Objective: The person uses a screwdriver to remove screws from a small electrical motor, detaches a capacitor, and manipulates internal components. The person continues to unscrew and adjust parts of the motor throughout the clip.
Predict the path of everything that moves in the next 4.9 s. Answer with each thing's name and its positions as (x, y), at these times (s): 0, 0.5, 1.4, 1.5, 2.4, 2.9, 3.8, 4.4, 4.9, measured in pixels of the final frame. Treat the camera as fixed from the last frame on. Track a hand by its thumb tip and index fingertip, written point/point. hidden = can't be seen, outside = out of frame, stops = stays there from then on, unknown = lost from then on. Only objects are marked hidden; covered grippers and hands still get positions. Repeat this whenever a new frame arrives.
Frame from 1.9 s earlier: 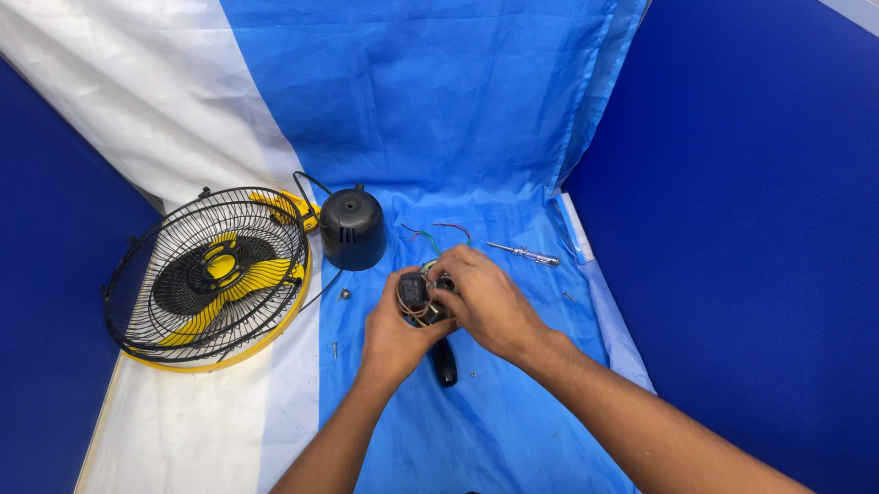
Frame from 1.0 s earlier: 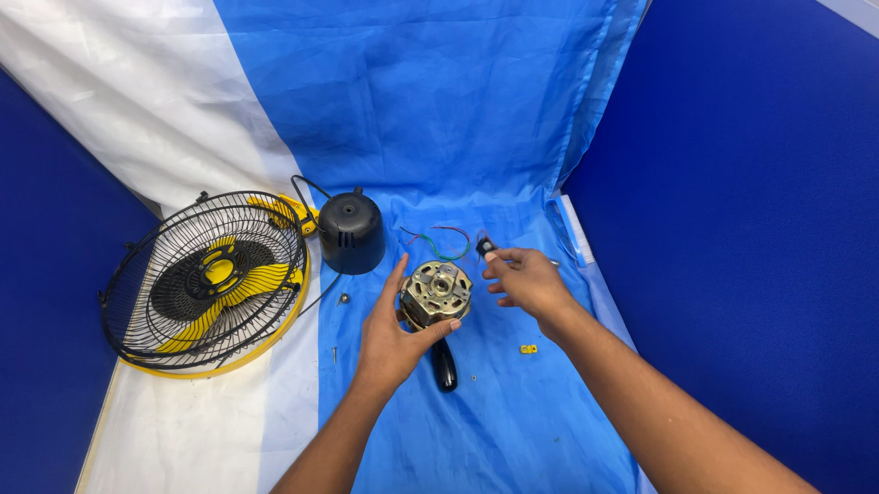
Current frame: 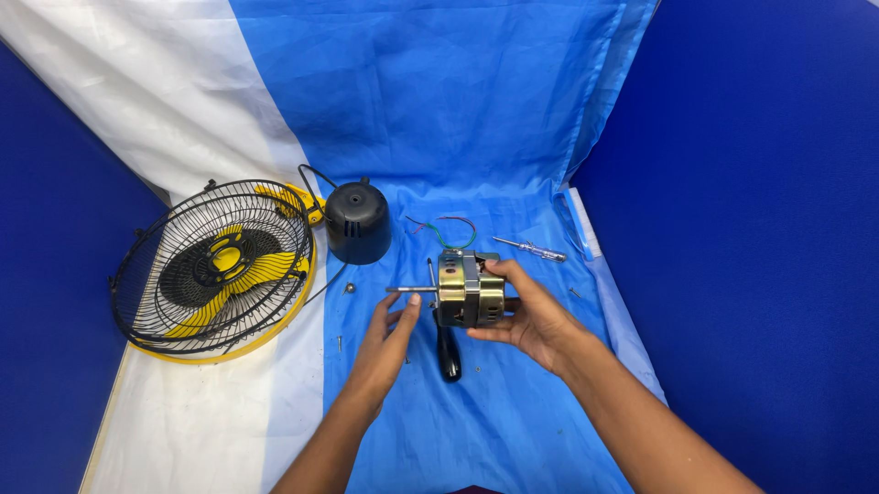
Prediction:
metal fan motor: (467, 290) (441, 278) (418, 276) (412, 288) (413, 330) (409, 312) (416, 210) (376, 205) (368, 200)
black-handled screwdriver: (445, 343) (445, 343) (442, 342) (443, 339) (448, 318) (471, 306) (495, 189) (478, 251) (494, 243)
left hand: (415, 301)/(399, 293) (424, 262)/(431, 258) (373, 233)/(418, 247) (368, 252)/(407, 262) (421, 295)/(407, 315) (381, 284)/(421, 296) (369, 178)/(417, 187) (326, 174)/(388, 174) (299, 174)/(374, 163)
right hand: (494, 261)/(476, 275) (484, 251)/(445, 269) (437, 361)/(443, 324) (439, 359)/(442, 320) (445, 354)/(448, 295) (465, 313)/(460, 309) (456, 203)/(464, 174) (471, 271)/(463, 247) (486, 262)/(478, 232)

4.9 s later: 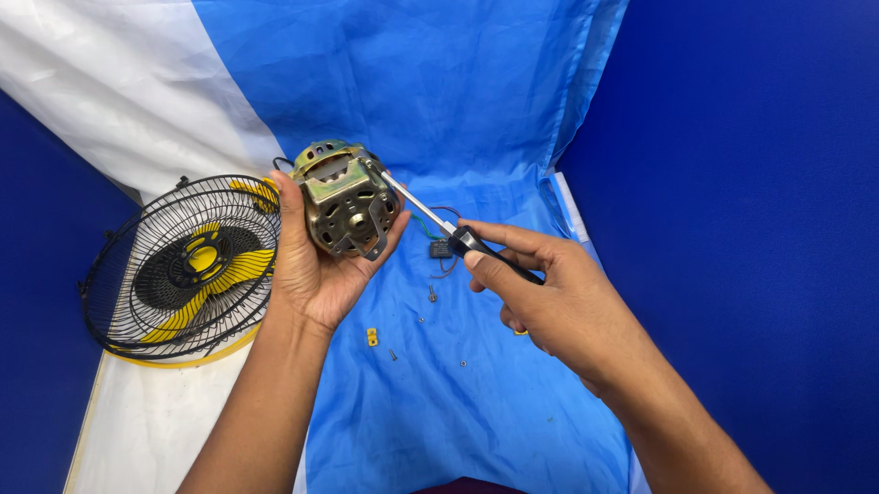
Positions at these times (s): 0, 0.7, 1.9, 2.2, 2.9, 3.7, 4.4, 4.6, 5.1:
metal fan motor: (346, 200) (349, 201) (397, 308) (405, 309) stops
black-handled screwdriver: (464, 242) (462, 243) (468, 329) (471, 329) (471, 329) (466, 324) (469, 328) (468, 325) (469, 335)
left hand: (272, 176)/(352, 162) (313, 180)/(353, 161) (395, 283)/(367, 301) (426, 299)/(393, 271) (406, 348)/(406, 276) (406, 347)/(401, 276) (408, 338)/(391, 276) (402, 339)/(391, 279) (402, 339)/(398, 280)
right hand: (465, 260)/(459, 230) (466, 257)/(451, 244) (474, 347)/(466, 322) (480, 342)/(472, 319) (494, 332)/(490, 344) (471, 338)/(474, 333) (487, 326)/(475, 349) (484, 337)/(475, 352) (487, 343)/(473, 356)

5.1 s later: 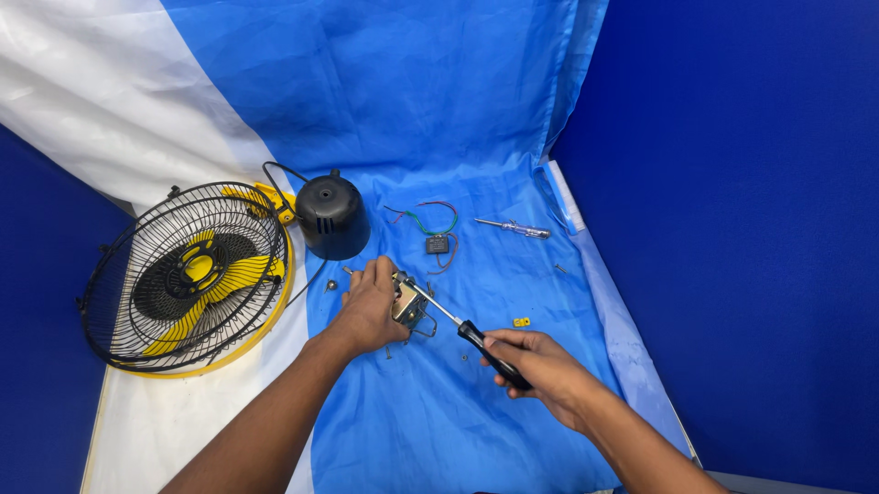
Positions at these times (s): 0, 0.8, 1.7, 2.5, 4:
black-handled screwdriver: (468, 331) (473, 324) (470, 321) (472, 315) (471, 311)
right hand: (487, 338)/(475, 351) (487, 348)/(484, 339) (493, 320)/(486, 351) (480, 338)/(483, 319) (485, 335)/(480, 311)

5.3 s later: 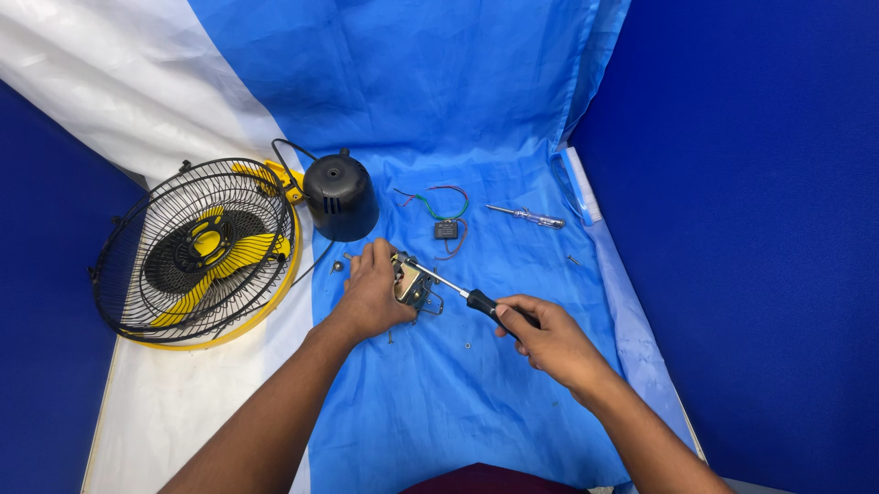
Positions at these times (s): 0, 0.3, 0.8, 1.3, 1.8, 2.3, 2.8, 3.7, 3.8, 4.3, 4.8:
black-handled screwdriver: (478, 301) (474, 301) (479, 300) (480, 296) (492, 307) (489, 278) (440, 250) (471, 262) (482, 263) (505, 252) (498, 266)
metal motor screw: hidden hidden hidden hidden (428, 273) (428, 273) (414, 267) (446, 275) (456, 273) (472, 261) (466, 272)
left hand: (410, 317)/(392, 256) (407, 320)/(390, 258) (386, 261)/(392, 256) (390, 257)/(385, 259) (401, 254)/(395, 256) (396, 254)/(390, 256) (399, 261)/(394, 261) (411, 254)/(405, 246) (439, 260)/(435, 252) (473, 261)/(474, 259) (432, 314)/(397, 252)
right hand: (501, 315)/(492, 318) (490, 311)/(490, 305) (496, 325)/(491, 298) (497, 318)/(491, 305) (503, 328)/(502, 317) (494, 293)/(484, 297) (421, 269)/(421, 278) (453, 276)/(449, 292) (461, 274)/(457, 287) (482, 264)/(477, 271) (480, 282)/(478, 281)

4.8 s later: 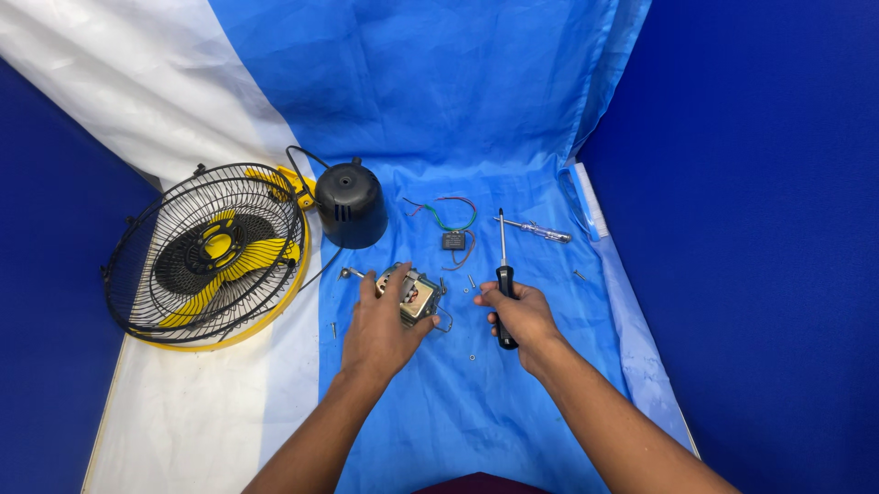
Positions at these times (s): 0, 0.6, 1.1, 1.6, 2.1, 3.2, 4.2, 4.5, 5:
metal fan motor: (413, 296) (428, 309) (433, 278) (425, 309) (430, 312) (443, 320) (438, 312) stops
black-handled screwdriver: (504, 277) (472, 287) (481, 305) (474, 285) (481, 294) (484, 287) (511, 339) (506, 333) (500, 335)
left hand: (437, 324)/(404, 261) (451, 271)/(408, 276) (459, 295)/(392, 245) (437, 309)/(410, 276) (444, 341)/(407, 289) (449, 290)/(426, 281) (439, 285)/(424, 276) (436, 284)/(420, 281) (432, 279)/(418, 275)
right hand: (486, 293)/(483, 292) (472, 275)/(458, 303) (475, 287)/(465, 296) (450, 296)/(443, 283) (455, 304)/(453, 298) (454, 307)/(461, 300) (511, 349)/(511, 332) (504, 343)/(506, 326) (504, 343)/(496, 329)

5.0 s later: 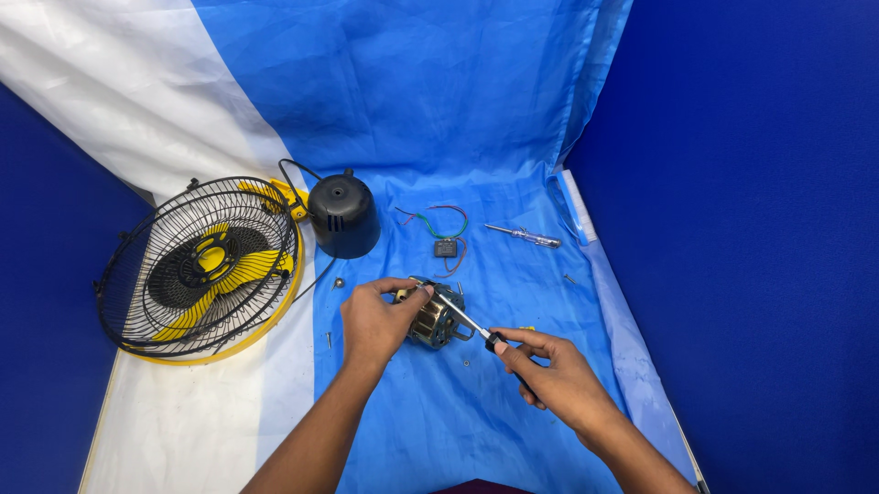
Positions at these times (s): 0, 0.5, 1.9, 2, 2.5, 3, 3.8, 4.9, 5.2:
black-handled screwdriver: (494, 342) (500, 331) (504, 326) (504, 326) (504, 334) (504, 332) (501, 325) (493, 338) (496, 329)
left hand: (427, 288)/(413, 285) (428, 290)/(416, 286) (426, 290)/(411, 286) (426, 290)/(412, 286) (429, 291)/(413, 289) (429, 291)/(413, 288) (428, 302)/(416, 281) (446, 327)/(414, 281) (445, 322)/(415, 279)
right hand: (498, 350)/(490, 337) (501, 345)/(500, 319) (505, 338)/(503, 315) (506, 340)/(502, 316) (508, 347)/(503, 322) (506, 342)/(501, 321) (514, 330)/(515, 348) (502, 341)/(494, 368) (500, 351)/(508, 332)

